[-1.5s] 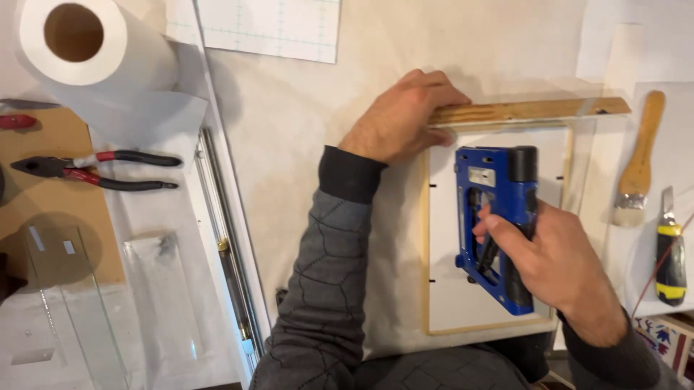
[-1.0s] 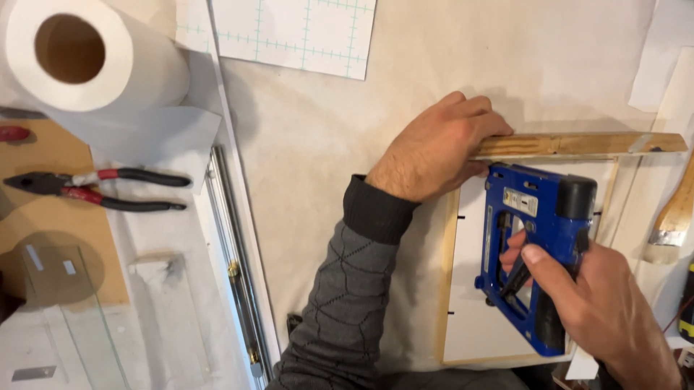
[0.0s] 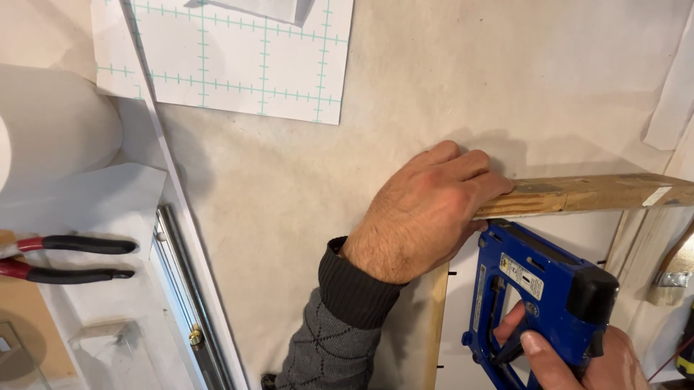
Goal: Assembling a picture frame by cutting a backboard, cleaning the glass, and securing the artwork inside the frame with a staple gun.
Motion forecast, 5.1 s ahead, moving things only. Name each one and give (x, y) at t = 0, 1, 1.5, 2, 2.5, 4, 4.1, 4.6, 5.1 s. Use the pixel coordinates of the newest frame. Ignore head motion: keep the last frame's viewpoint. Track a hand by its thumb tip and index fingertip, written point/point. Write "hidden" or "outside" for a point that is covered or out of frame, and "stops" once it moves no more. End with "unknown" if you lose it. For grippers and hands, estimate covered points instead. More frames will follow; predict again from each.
blue staple gun: (537, 309) (611, 330) (618, 318) (612, 309) (621, 311) (677, 372) (665, 378) outside outside
wooden block: (575, 195) (625, 190) (572, 197) (573, 189) (577, 189) outside outside outside outside
left hand: (487, 221)/(506, 184) (521, 230)/(538, 173) (604, 194)/(604, 177) (593, 193)/(598, 174) (609, 184)/(604, 171) outside outside outside outside
right hand: (536, 340)/(525, 321) (611, 349)/(594, 336) (616, 345)/(600, 326) (612, 336)/(591, 318) (616, 337)/(603, 315) outside/(669, 374) outside/(663, 379) outside/(660, 389) outside

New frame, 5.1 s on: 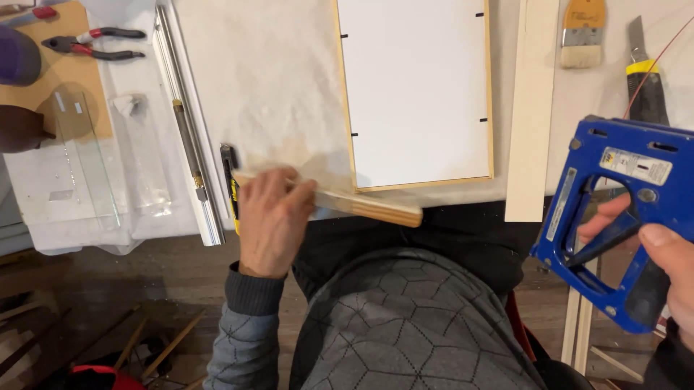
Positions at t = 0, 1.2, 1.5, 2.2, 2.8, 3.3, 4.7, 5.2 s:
blue staple gun: (618, 217) (409, 122) (402, 119) (397, 113) (403, 113) (462, 90) (463, 89) (665, 41)
wooden block: (331, 200) (425, 186) (425, 183) (422, 177) (422, 174) (399, 164) (394, 159) (397, 171)
left hand: (310, 198)/(304, 184) (394, 200)/(386, 168) (396, 200)/(386, 167) (393, 198)/(384, 166) (392, 192)/(387, 164) (399, 183)/(392, 149) (423, 170)/(423, 150) (426, 172)/(436, 155)
right hand: (642, 227)/(603, 208) (426, 109)/(422, 114) (415, 118)/(409, 115) (422, 115)/(420, 99) (427, 114)/(409, 110) (489, 80)/(479, 76) (494, 87)/(460, 78) unknown

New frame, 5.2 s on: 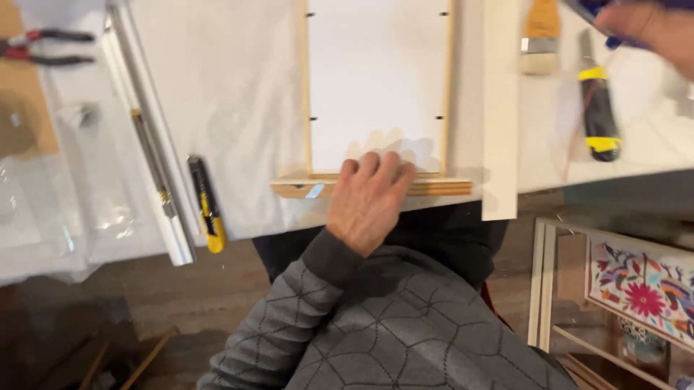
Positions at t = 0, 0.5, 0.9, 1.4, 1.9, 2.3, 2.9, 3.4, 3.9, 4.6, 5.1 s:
blue staple gun: (599, 66) outside (692, 99) (674, 101) stops
wooden block: (371, 187) (263, 101) (212, 106) (209, 113) (212, 115) (212, 122) stops
framed picture with white backing: (377, 70) (377, 70) (377, 70) (377, 70) (377, 70) (377, 70) (392, 155) (406, 243) (429, 155) (404, 117) (423, 125)
left hand: (398, 186)/(407, 169) (273, 113)/(248, 60) (227, 93)/(181, 41) (215, 101)/(168, 53) (214, 96)/(164, 56) (298, 128)/(278, 97) (299, 211)/(287, 181) (295, 292)/(273, 257) (263, 204)/(266, 159) (283, 138)/(293, 101) (303, 158)/(311, 116)

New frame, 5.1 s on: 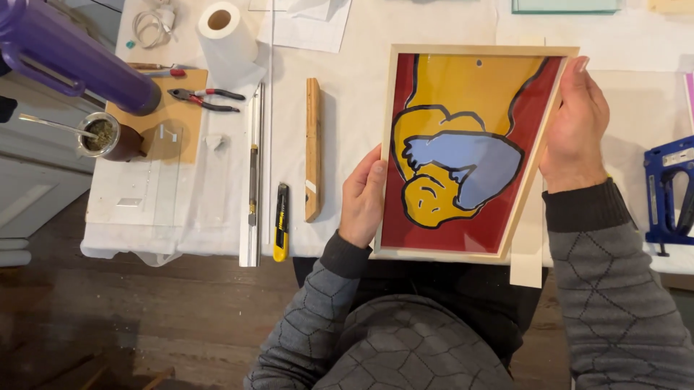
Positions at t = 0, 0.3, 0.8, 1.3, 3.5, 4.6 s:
framed picture with white backing: (464, 152) (467, 151) (466, 157) (461, 188) hidden hidden
left hand: (380, 163)/(388, 143) (376, 162)/(388, 144) (377, 167)/(388, 150) (334, 172)/(389, 164) (461, 20)/(463, 14) (502, 48)/(482, 69)
right hand: (588, 62)/(549, 53) (585, 58)/(543, 50) (584, 70)/(545, 65) (567, 92)/(528, 97) unknown

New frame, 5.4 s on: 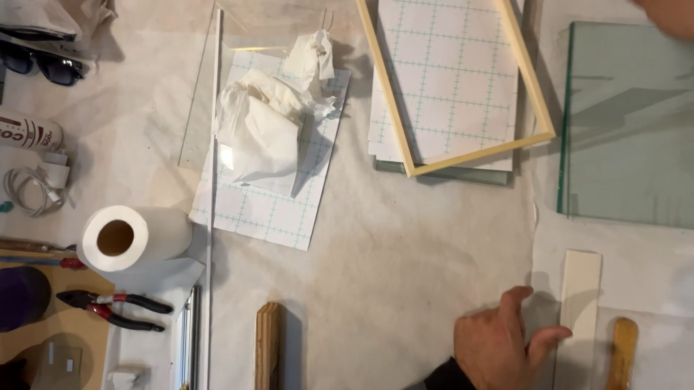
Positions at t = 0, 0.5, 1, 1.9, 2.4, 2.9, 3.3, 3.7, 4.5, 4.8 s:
empty wooden frame: (450, 65) (450, 65) (450, 65) (446, 284) outside outside outside outside outside outside
long cream cardboard strip: (578, 325) (578, 325) (578, 325) (578, 325) (578, 325) (578, 325) (578, 325) (538, 337) (590, 387) outside
wooden-handled flat brush: (621, 358) (621, 358) (621, 358) (621, 358) (621, 358) (621, 358) (621, 358) (621, 358) outside outside
left hand: (567, 335)/(521, 297) (572, 347)/(528, 304) (503, 272)/(499, 249) outside outside outside outside outside outside outside

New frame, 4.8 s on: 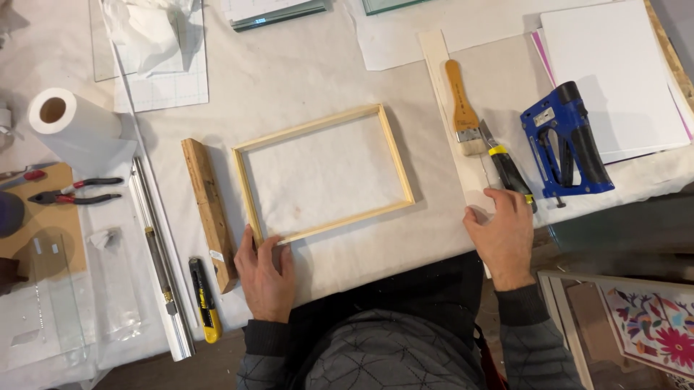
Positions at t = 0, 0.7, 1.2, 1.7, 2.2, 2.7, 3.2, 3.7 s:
long cream cardboard strip: (460, 154) (476, 150) (476, 150) (476, 150) (476, 150) (476, 150) hidden hidden
crumpled white paper towel: (146, 35) (146, 35) (146, 35) (146, 35) (146, 35) (146, 35) (146, 35) (193, 103)
left hand: (287, 250)/(276, 238) (288, 252)/(270, 237) (289, 252)/(266, 232) (232, 102)/(200, 89) (168, 13)/outside (240, 44)/(247, 53) (259, 58)/(248, 46) (278, 67)/(276, 63)
right hand: (469, 212)/(488, 192) (421, 211)/(427, 192) (413, 211)/(421, 194) (407, 217)/(423, 193) (410, 214)/(424, 197) (444, 198)/(447, 186) (142, 41)/(129, 17) (159, 79)/(149, 69)

